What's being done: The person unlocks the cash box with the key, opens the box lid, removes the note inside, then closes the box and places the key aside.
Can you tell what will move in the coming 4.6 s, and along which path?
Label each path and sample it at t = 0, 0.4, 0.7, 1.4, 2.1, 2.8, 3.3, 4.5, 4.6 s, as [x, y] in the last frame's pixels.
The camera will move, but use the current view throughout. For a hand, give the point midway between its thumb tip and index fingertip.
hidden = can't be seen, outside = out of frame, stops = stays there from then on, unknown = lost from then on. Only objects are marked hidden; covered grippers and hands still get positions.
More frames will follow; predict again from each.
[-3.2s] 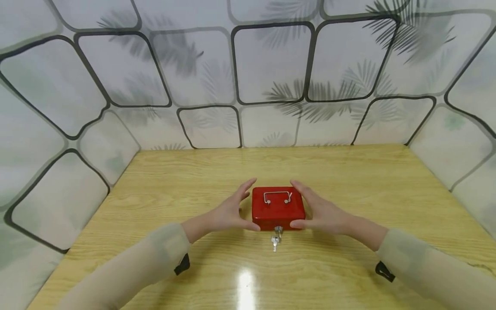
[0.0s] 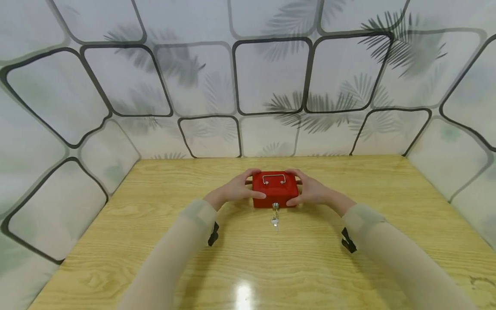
right hand: [285, 186] [291, 180] [282, 206] [274, 212] [276, 212] [281, 211] [295, 197] [287, 187] [287, 188]

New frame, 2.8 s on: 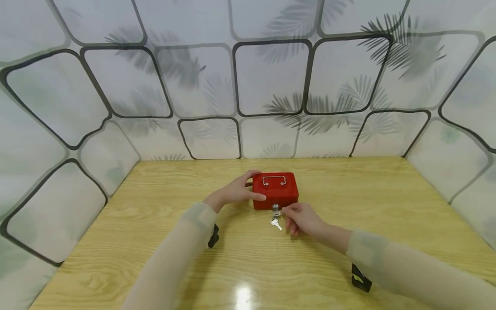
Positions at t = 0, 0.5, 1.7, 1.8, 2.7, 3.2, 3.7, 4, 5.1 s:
left hand: [263, 184] [263, 184] [259, 189] [259, 189] [259, 188] [259, 186] [260, 184] [259, 176] [258, 152]
right hand: [282, 212] [295, 198] [287, 189] [287, 189] [287, 187] [286, 185] [286, 182] [288, 176] [288, 152]

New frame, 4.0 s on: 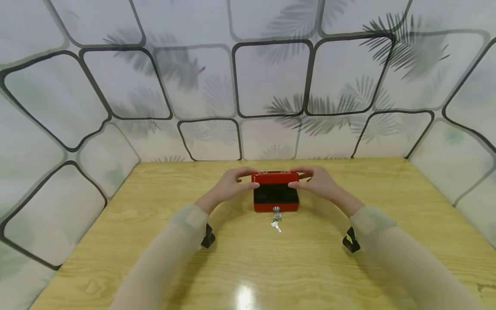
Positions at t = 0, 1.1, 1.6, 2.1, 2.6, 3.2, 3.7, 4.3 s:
left hand: [259, 178] [258, 153] [258, 152] [253, 161] [255, 189] stops
right hand: [289, 178] [289, 154] [289, 153] [299, 159] [285, 190] [272, 192] stops

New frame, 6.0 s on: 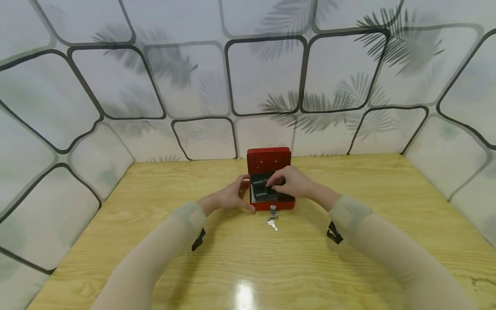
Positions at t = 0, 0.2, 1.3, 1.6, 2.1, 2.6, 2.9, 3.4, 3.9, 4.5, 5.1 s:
black plastic coin tray: [271, 187] [274, 187] [317, 174] [318, 169] [313, 172] stops
right hand: [270, 188] [275, 188] [317, 176] [317, 171] [312, 172] [308, 175] [308, 173] [304, 174] [281, 185] [267, 186] [264, 189]

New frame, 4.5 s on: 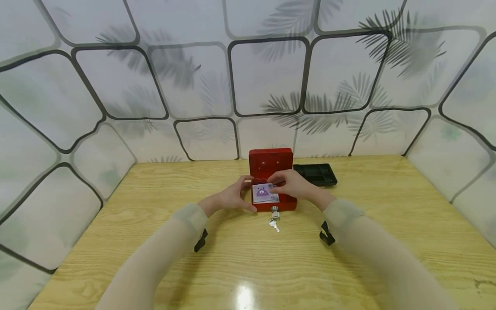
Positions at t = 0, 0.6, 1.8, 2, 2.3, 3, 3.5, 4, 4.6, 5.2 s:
folded purple banknote: [265, 193] [265, 194] [266, 196] [266, 196] [266, 195] [266, 195] [266, 195] [267, 194] [266, 195] [276, 184]
right hand: [268, 187] [265, 190] [266, 192] [266, 192] [267, 190] [266, 190] [264, 191] [265, 191] [264, 189] [275, 174]

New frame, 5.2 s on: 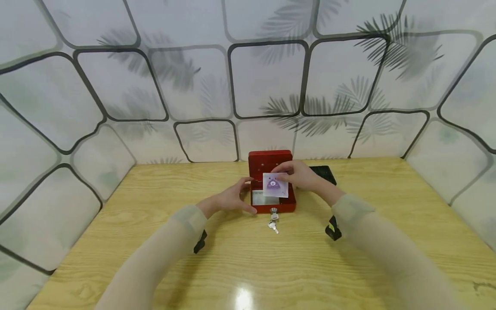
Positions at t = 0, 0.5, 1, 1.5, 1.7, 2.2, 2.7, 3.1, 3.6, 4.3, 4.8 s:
folded purple banknote: [275, 185] [301, 191] [317, 203] stops
right hand: [274, 176] [299, 182] [314, 192] [314, 194] [314, 196] [315, 196] [298, 185] [275, 187] [265, 192] stops

